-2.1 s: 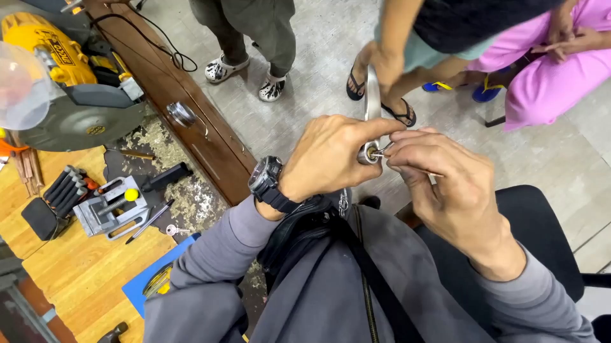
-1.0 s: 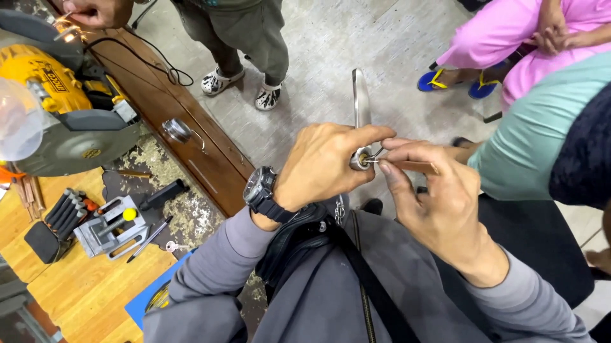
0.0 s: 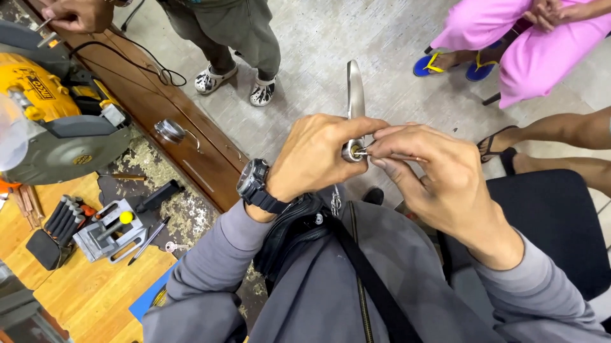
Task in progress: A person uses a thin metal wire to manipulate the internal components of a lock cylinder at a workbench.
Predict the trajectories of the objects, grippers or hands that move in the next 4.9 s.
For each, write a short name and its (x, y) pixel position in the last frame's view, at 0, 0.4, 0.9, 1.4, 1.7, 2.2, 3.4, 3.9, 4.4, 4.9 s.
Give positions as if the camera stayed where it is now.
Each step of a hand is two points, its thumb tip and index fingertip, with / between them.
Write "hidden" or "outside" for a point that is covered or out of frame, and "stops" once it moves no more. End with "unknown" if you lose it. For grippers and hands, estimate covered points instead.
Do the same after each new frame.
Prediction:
silver lever door handle with lock cylinder: (354, 149) (363, 153) (426, 149) (592, 143) outside outside (454, 299) (421, 259) (419, 227) (357, 261)
lock pick with flat brown handle: (395, 157) (465, 140) (511, 152) outside outside outside (447, 340) (418, 272) (402, 254) (327, 279)
thin bent metal tension wire: (369, 145) (387, 145) (448, 149) (609, 152) outside outside (442, 306) (409, 265) hidden hidden
left hand: (366, 157)/(385, 128) (372, 160)/(398, 134) (434, 164)/(470, 137) (589, 158)/outside outside (597, 220)/outside (441, 287)/(431, 328) (416, 246)/(401, 285) (406, 221)/(402, 252) (346, 254)/(337, 286)
right hand: (376, 157)/(379, 152) (438, 135)/(450, 129) (482, 149)/(506, 144) outside outside outside (471, 326)/(464, 342) (433, 276)/(442, 274) (420, 238)/(423, 250) (352, 273)/(351, 285)

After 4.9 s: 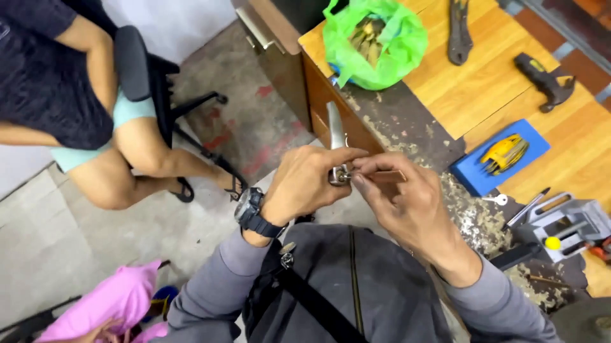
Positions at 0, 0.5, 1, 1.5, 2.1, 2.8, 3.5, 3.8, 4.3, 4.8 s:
silver lever door handle with lock cylinder: (340, 173) (361, 155) (363, 144) (367, 140) (363, 137) (363, 142) (361, 143) (358, 142) (360, 143) (367, 138)
lock pick with flat brown handle: (381, 177) (397, 163) (451, 149) (423, 143) (408, 132) (400, 146) (405, 142) (465, 150) (422, 150) (415, 140)
left hand: (349, 181)/(363, 156) (365, 168)/(385, 144) (372, 154)/(396, 131) (373, 153)/(399, 121) (367, 148)/(387, 121) (372, 153)/(388, 122) (378, 153)/(390, 127) (372, 148)/(397, 126) (372, 152)/(397, 121) (372, 148)/(399, 117)
right hand: (357, 178)/(359, 168) (383, 155)/(376, 160) (424, 143)/(435, 140) (399, 140)/(409, 132) (384, 132)/(392, 128) (378, 143)/(383, 137) (379, 142)/(390, 133) (425, 140)/(450, 132) (391, 143)/(409, 131) (386, 136)/(398, 128)

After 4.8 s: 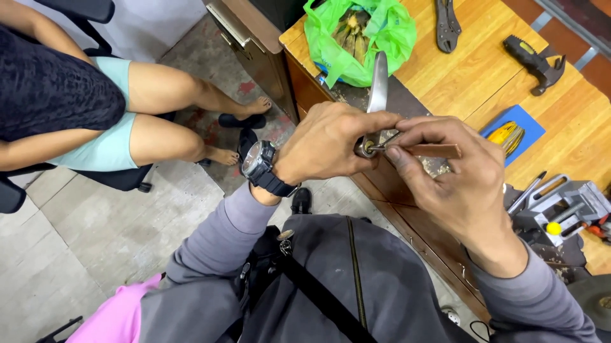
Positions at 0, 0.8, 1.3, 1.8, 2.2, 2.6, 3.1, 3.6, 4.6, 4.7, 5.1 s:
lock pick with flat brown handle: (423, 151) (407, 147) (413, 153) (410, 138) (402, 145) (407, 146) (412, 144) (409, 149) (431, 148) (424, 147) (411, 147)
left hand: (372, 154)/(400, 121) (366, 150)/(391, 120) (378, 151)/(391, 117) (370, 144)/(384, 118) (368, 149)/(383, 117) (379, 150)/(389, 120) (372, 147)/(387, 120) (379, 152)/(388, 120) (367, 165)/(388, 134) (366, 164)/(381, 141) (361, 160)/(387, 134)
right hand: (391, 147)/(403, 139) (381, 142)/(390, 136) (394, 141)/(388, 146) (382, 138)/(391, 129) (381, 138)/(385, 140) (378, 146)/(384, 143) (384, 140)/(389, 134) (380, 143)/(389, 137) (396, 145)/(412, 143) (391, 145)/(407, 139) (383, 146)/(394, 139)

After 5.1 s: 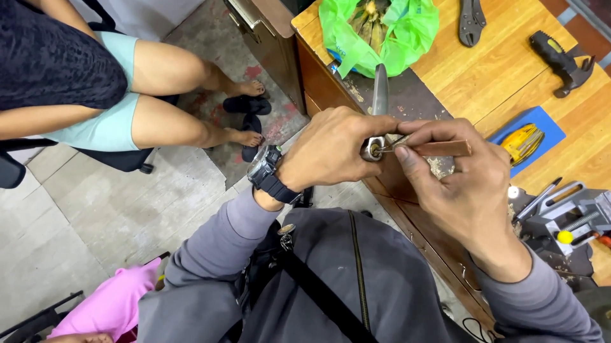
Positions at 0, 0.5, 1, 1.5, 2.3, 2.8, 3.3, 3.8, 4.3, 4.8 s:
lock pick with flat brown handle: (432, 150) (434, 157) (432, 153) (435, 148) (427, 151) (430, 157) (425, 148) (425, 155) (425, 158) (413, 150)
thin bent metal tension wire: (394, 143) (396, 143) (394, 144) (391, 143) (390, 143) (395, 143) (391, 142) (395, 142) (389, 145) (382, 146)
left hand: (374, 159)/(403, 133) (381, 161)/(403, 130) (380, 161)/(406, 130) (373, 160)/(388, 137) (373, 161)/(388, 133) (378, 159)/(398, 134) (376, 154)/(395, 131) (379, 159)/(398, 130) (379, 162)/(403, 128) (370, 162)/(386, 137)
right hand: (401, 147)/(413, 140) (403, 153)/(416, 146) (404, 147)/(408, 148) (402, 146)/(416, 141) (397, 153)/(407, 139) (406, 152)/(405, 156) (399, 147)/(409, 138) (400, 151)/(410, 143) (404, 151)/(401, 153) (388, 150)/(394, 141)

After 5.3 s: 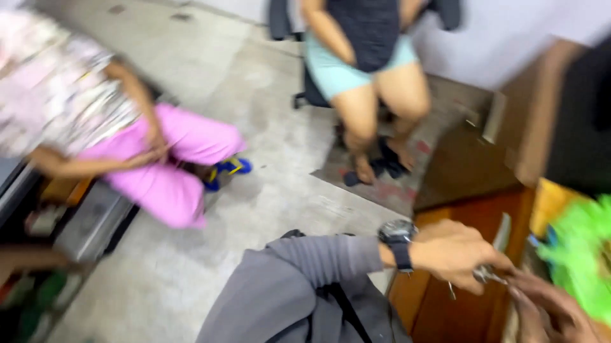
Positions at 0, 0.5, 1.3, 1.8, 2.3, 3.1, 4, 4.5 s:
silver lever door handle with lock cylinder: (484, 272) (435, 247) (525, 304) outside outside outside outside outside
lock pick with flat brown handle: (525, 291) (480, 256) outside outside outside outside outside outside
thin bent metal tension wire: hidden hidden (547, 321) outside outside outside hidden hidden
left hand: (477, 288)/(511, 270) (432, 261)/(457, 242) (518, 319)/(573, 319) outside outside outside outside outside
right hand: (516, 280)/(516, 280) (460, 249)/(462, 248) (585, 338)/outside outside outside outside outside outside

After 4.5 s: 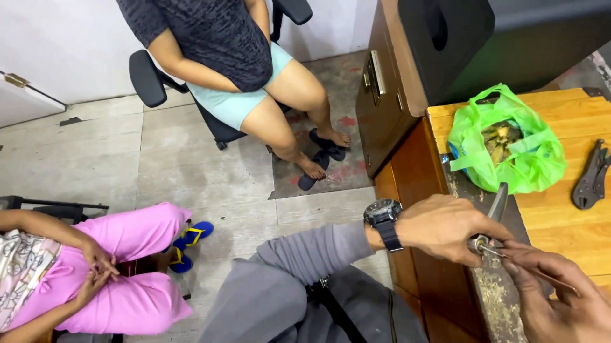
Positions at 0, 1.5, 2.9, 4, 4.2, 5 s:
silver lever door handle with lock cylinder: (480, 242) (483, 258) (477, 255) stops
lock pick with flat brown handle: (539, 272) (550, 295) (546, 288) (545, 290) (545, 292) (575, 291)
left hand: (479, 261)/(510, 238) (479, 261)/(518, 256) (473, 269)/(514, 252) (480, 267)/(518, 246) (483, 269)/(519, 248) (480, 269)/(518, 252)
right hand: (509, 258)/(510, 259) (517, 270)/(536, 276) (513, 271)/(524, 270) (522, 270)/(527, 271) (531, 275)/(524, 274) (537, 271)/(560, 276)

